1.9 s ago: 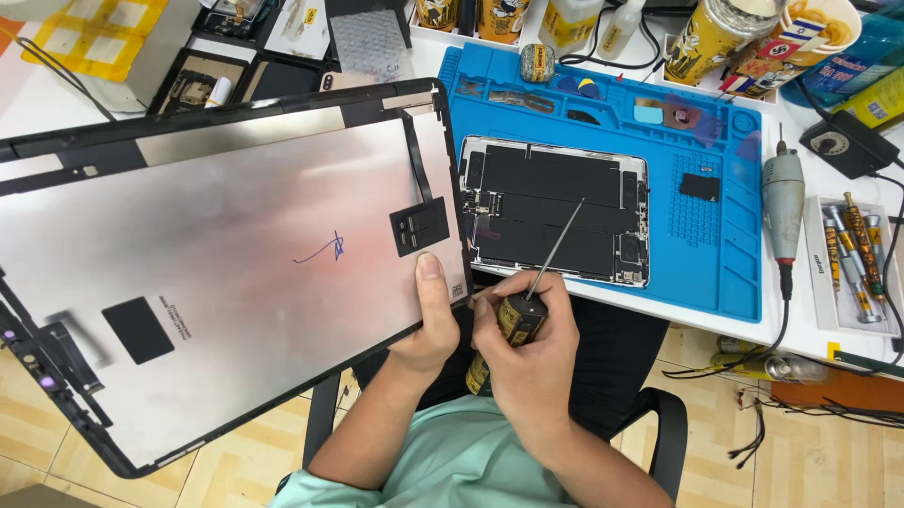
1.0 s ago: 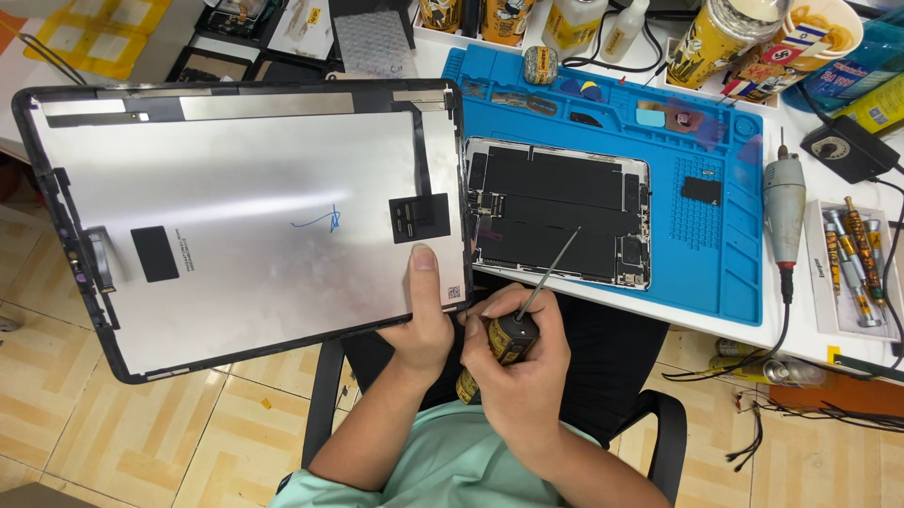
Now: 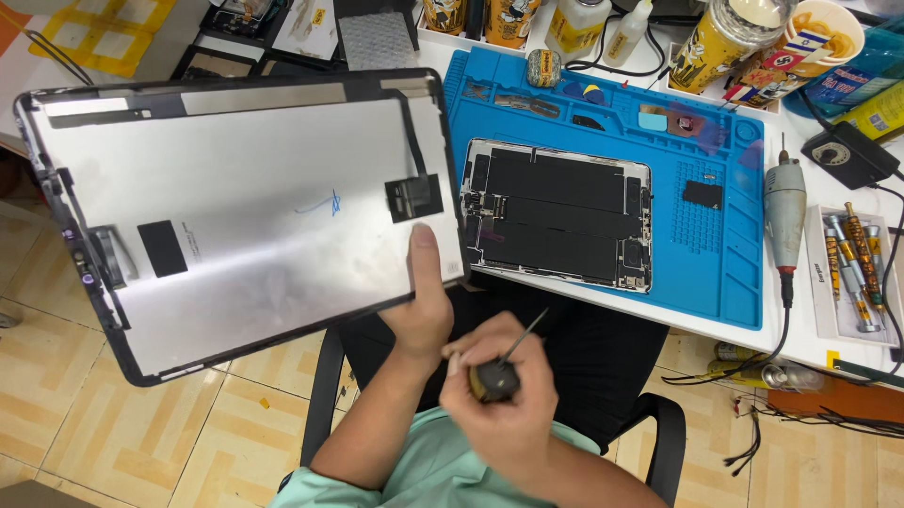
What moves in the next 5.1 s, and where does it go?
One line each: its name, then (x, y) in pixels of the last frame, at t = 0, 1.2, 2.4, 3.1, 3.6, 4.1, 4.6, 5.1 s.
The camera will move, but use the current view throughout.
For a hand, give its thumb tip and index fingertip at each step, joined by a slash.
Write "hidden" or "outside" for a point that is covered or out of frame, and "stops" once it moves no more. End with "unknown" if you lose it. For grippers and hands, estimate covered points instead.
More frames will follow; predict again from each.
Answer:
tablet display panel with silver back: (257, 219) (353, 154) (206, 262) (205, 316) (211, 316) (202, 306) (200, 242) (238, 211)
black and yellow electric tool with thin metal shaft: (493, 381) (408, 417) (496, 348) (489, 341) (485, 339) (483, 347) (457, 394) (495, 402)
left hand: (425, 237)/(434, 244) (435, 216)/(456, 211) (422, 272)/(410, 260) (438, 287)/(446, 246) (424, 272)/(423, 239) (410, 276)/(402, 250) (375, 249)/(396, 242) (382, 258)/(370, 238)
right hand: (451, 366)/(471, 364) (368, 415)/(379, 404) (457, 321)/(469, 323) (459, 314)/(465, 329) (455, 317)/(461, 330) (452, 326)/(458, 337) (421, 385)/(430, 385) (457, 393)/(473, 397)

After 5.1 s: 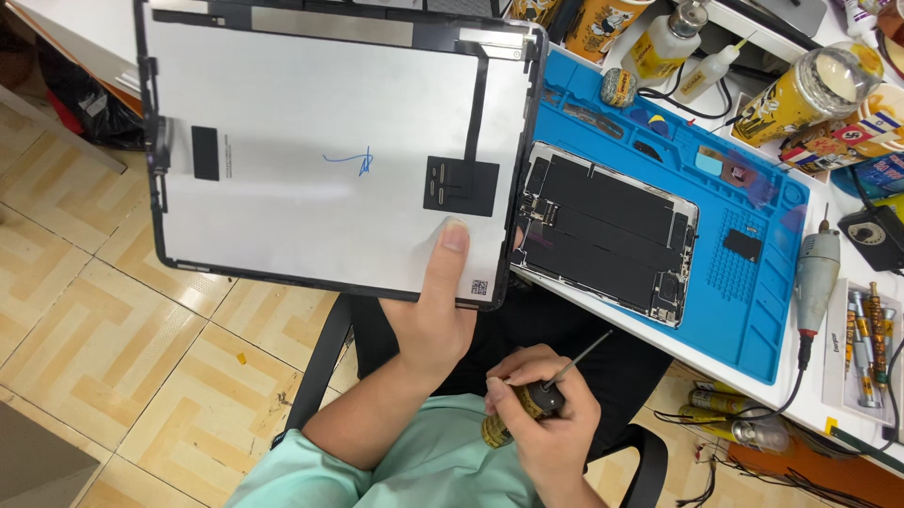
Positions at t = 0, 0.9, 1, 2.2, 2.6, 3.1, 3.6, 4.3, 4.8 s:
tablet display panel with silver back: (328, 158) (419, 127) (420, 127) (463, 75) (484, 59) (486, 73) (480, 66) (472, 60) (487, 66)
black and yellow electric tool with thin metal shaft: (534, 402) (531, 400) (532, 395) (528, 399) (527, 392) (519, 408) (439, 376) (605, 296) (592, 287)
left hand: (460, 237)/(446, 214) (493, 213)/(484, 178) (495, 213)/(485, 178) (529, 176)/(521, 143) (537, 150)/(523, 107) (535, 163)/(526, 125) (527, 159)/(522, 116) (532, 144)/(546, 141) (543, 152)/(548, 140)
right hand: (495, 386)/(513, 393) (483, 392)/(511, 393) (485, 392)/(514, 388) (481, 394)/(506, 396) (476, 389)/(507, 390) (484, 395)/(480, 383) (397, 379)/(389, 336) (574, 303)/(585, 235) (560, 286)/(561, 225)

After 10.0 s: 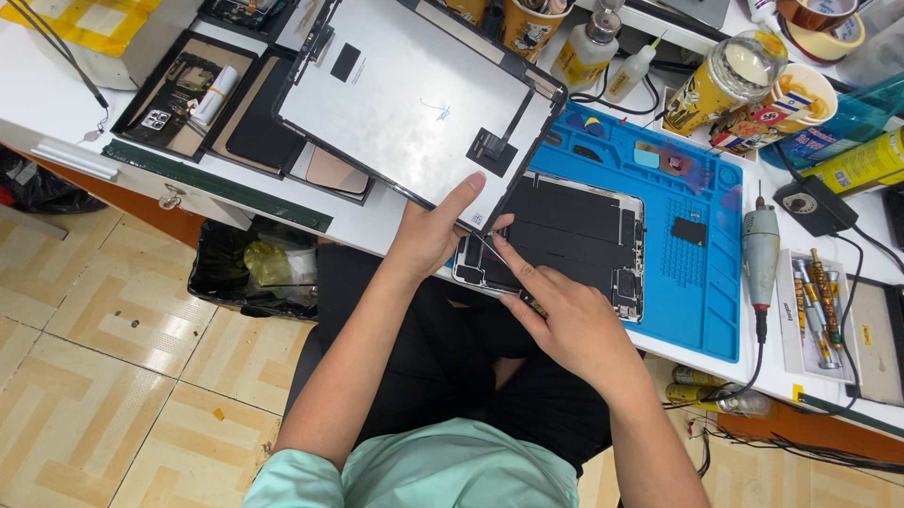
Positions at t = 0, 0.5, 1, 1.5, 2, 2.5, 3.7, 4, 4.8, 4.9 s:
tablet display panel with silver back: (418, 106) (419, 105) (413, 164) (444, 180) (443, 169) (406, 157) stops
black and yellow electric tool with thin metal shaft: (531, 301) (530, 300) (571, 307) (624, 301) (609, 266) (558, 306) (548, 303) stops
left hand: (488, 182)/(489, 167) (487, 182)/(487, 167) (503, 214)/(477, 185) (450, 277)/(456, 230) (431, 248)/(450, 223) (418, 210)/(462, 196) (406, 209)/(460, 202) stops
right hand: (505, 309)/(498, 249) (504, 308)/(498, 249) (541, 275)/(575, 271) (596, 263)/(638, 261) (577, 229)/(614, 225) (536, 307)/(547, 255) (516, 300)/(524, 234) stops

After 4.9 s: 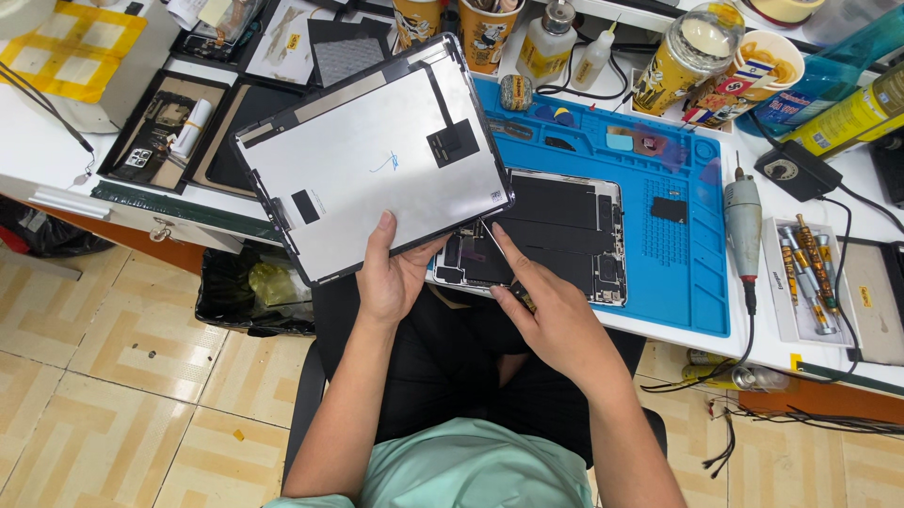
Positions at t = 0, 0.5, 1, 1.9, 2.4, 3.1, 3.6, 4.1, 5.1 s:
left hand: (380, 217)/(430, 199) (380, 219)/(427, 199) (386, 220)/(432, 200) (384, 220)/(432, 201) (385, 220)/(432, 201) (387, 222)/(433, 203) (391, 222)/(442, 207) (393, 221)/(446, 209) (399, 218)/(457, 217)

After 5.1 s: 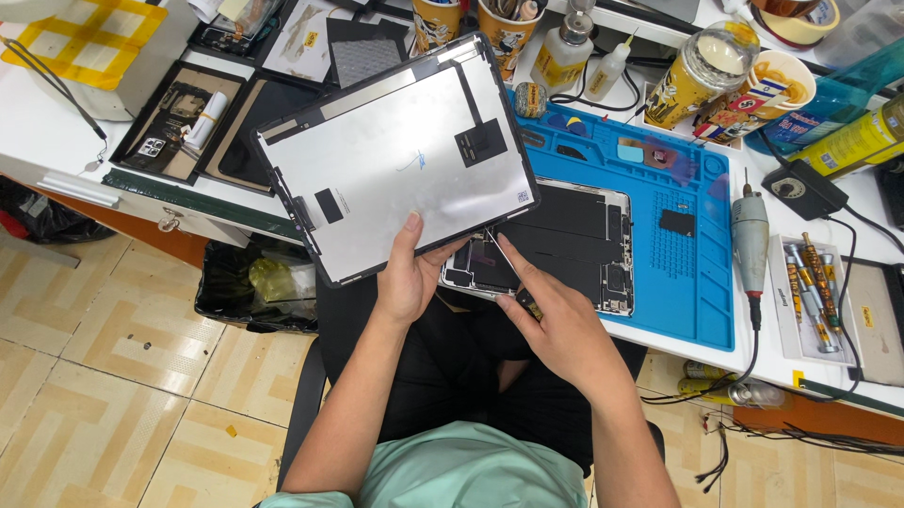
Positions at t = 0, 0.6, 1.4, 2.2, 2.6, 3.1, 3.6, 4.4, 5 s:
left hand: (411, 218)/(468, 219) (410, 217)/(472, 225) (412, 218)/(468, 220) (417, 222)/(466, 213) (421, 217)/(466, 205) (435, 217)/(476, 206) (434, 218)/(469, 205) (431, 209)/(478, 201) (432, 211)/(486, 210)

